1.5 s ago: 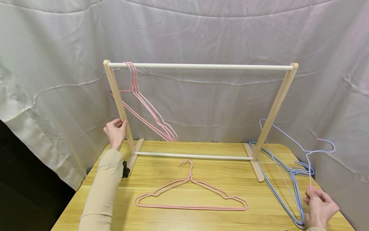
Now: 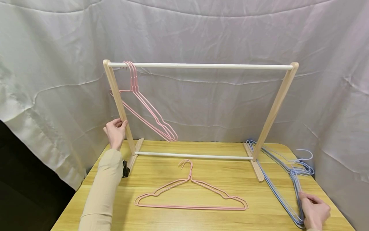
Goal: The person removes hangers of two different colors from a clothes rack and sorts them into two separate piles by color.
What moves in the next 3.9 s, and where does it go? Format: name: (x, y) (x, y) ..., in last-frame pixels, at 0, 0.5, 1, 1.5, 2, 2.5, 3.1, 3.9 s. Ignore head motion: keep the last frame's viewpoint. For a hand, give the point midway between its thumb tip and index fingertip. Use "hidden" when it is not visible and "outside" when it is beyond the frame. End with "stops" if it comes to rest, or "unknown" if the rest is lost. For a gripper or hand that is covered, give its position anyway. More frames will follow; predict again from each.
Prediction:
blue wire hanger: (291, 162) (291, 166) (291, 170) stops

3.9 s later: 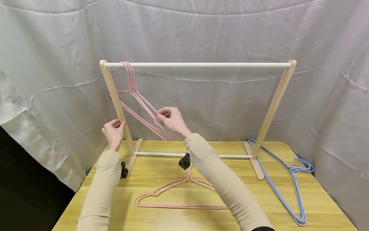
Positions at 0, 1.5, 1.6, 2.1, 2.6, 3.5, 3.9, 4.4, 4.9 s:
pink wire hanger: (136, 91) (157, 84) (159, 85) (175, 99) (187, 119) (189, 145) (189, 155) (190, 165) (190, 172)
right hand: (158, 115) (180, 114) (182, 116) (197, 126) (208, 142) (215, 161) (216, 169) (216, 177) (216, 182)

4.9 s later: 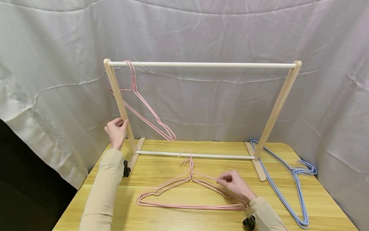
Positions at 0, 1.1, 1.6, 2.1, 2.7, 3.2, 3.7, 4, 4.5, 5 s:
pink wire hanger: (136, 90) (136, 90) (136, 90) (136, 90) (136, 90) (138, 90) (143, 86) (147, 85) (158, 88) (172, 101)
right hand: (218, 182) (218, 186) (218, 175) (183, 129) (156, 116) (159, 113) (163, 111) (168, 110) (178, 117) (191, 129)

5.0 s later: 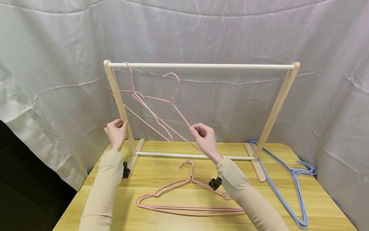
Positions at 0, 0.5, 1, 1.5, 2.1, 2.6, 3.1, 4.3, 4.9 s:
pink wire hanger: (172, 102) (185, 116) (189, 129) (188, 144) (186, 160) (189, 171) (191, 177) stops
right hand: (191, 130) (204, 141) (209, 151) (210, 163) (211, 175) (213, 183) (215, 189) (175, 123) (155, 116)

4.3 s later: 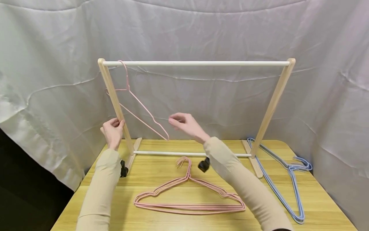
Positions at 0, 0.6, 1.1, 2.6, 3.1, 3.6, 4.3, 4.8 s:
pink wire hanger: (129, 90) (129, 90) (129, 90) (148, 83) (162, 95) (179, 118) (188, 153) (188, 166)
right hand: (171, 121) (151, 115) (151, 115) (171, 116) (188, 127) (206, 144) (216, 171) (217, 183)

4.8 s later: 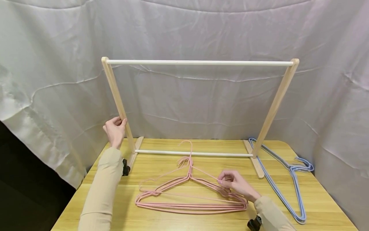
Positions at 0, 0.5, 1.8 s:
pink wire hanger: (190, 166) (191, 170) (190, 176)

